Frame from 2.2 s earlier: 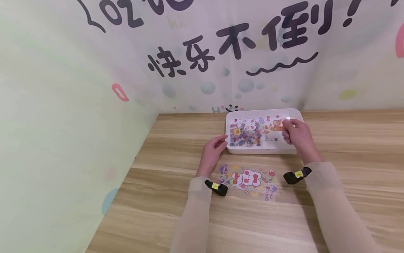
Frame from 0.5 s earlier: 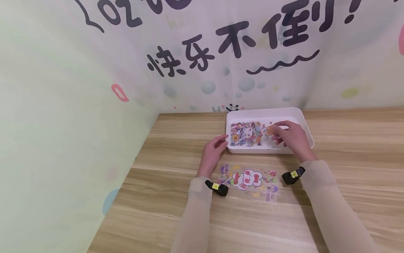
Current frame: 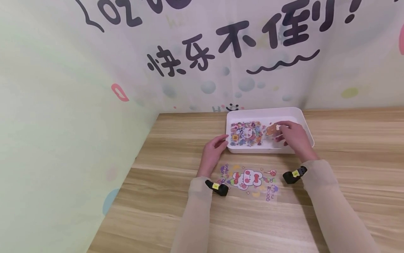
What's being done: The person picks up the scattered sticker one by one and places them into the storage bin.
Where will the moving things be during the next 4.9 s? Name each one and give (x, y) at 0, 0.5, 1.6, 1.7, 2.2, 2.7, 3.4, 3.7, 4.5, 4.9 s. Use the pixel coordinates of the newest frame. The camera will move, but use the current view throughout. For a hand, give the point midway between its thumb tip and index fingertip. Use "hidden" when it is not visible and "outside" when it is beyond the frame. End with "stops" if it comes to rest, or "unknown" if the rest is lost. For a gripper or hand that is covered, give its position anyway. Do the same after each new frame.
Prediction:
right hand: (277, 124) (278, 127) (279, 129) (279, 129) (277, 125) (278, 120) (282, 125) (282, 132) (270, 166) (270, 179)

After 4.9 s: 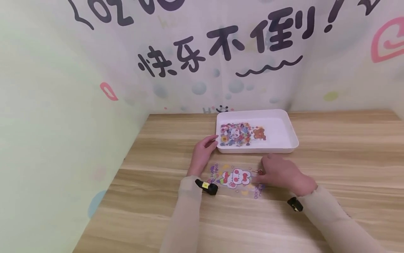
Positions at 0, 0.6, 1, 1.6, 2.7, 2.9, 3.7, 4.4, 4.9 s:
clear bunny sticker sheet: (237, 179) (237, 179) (238, 178) (241, 175) (242, 174) (242, 174) (241, 173) (241, 171) (241, 169)
right hand: (258, 177) (258, 178) (257, 174) (259, 168) (261, 166) (261, 166) (262, 168) (262, 166) (262, 163)

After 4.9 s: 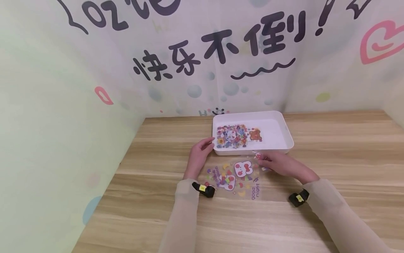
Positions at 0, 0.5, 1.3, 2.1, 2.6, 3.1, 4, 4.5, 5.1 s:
clear bunny sticker sheet: (238, 170) (238, 165) (242, 161) (241, 154) (242, 144) (237, 136) (236, 126) (236, 126) (236, 129)
white plastic storage bin: (252, 133) (252, 133) (252, 133) (249, 135) (245, 136) stops
left hand: (213, 140) (213, 141) (213, 141) (210, 141) (206, 139) stops
right hand: (258, 164) (259, 159) (262, 153) (261, 147) (264, 140) (258, 133) (255, 129) (252, 130) (252, 133)

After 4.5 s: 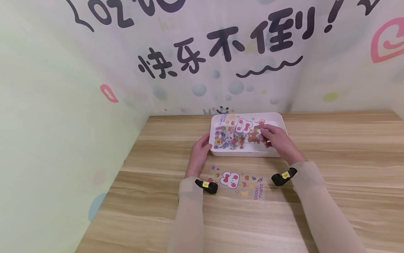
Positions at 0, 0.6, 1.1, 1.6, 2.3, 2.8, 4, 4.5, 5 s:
clear bunny sticker sheet: (241, 125) (241, 128) (238, 131) stops
right hand: (257, 129) (258, 132) (255, 135) (255, 136) (254, 135) (256, 134) (257, 138) (258, 138) (259, 135)

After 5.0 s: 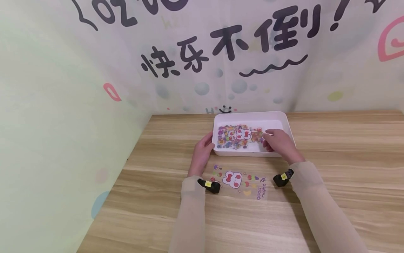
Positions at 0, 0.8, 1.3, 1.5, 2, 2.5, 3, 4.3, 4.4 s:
clear bunny sticker sheet: (239, 182) (239, 182) (239, 182) (239, 182) (239, 182) (239, 182) (239, 182) (247, 178) (247, 178)
right hand: (262, 134) (259, 128) (255, 132) (255, 135) (252, 153) (255, 167) (257, 183) (258, 176) (258, 177)

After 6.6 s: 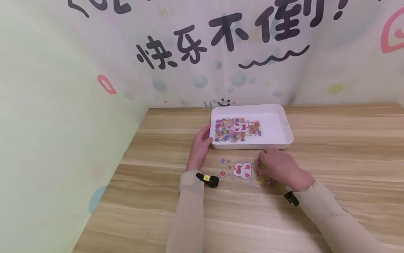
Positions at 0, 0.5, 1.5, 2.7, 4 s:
clear bunny sticker sheet: (249, 171) (249, 171) (246, 171) (246, 163) (255, 164)
right hand: (260, 170) (260, 170) (259, 160) (264, 152) (267, 147)

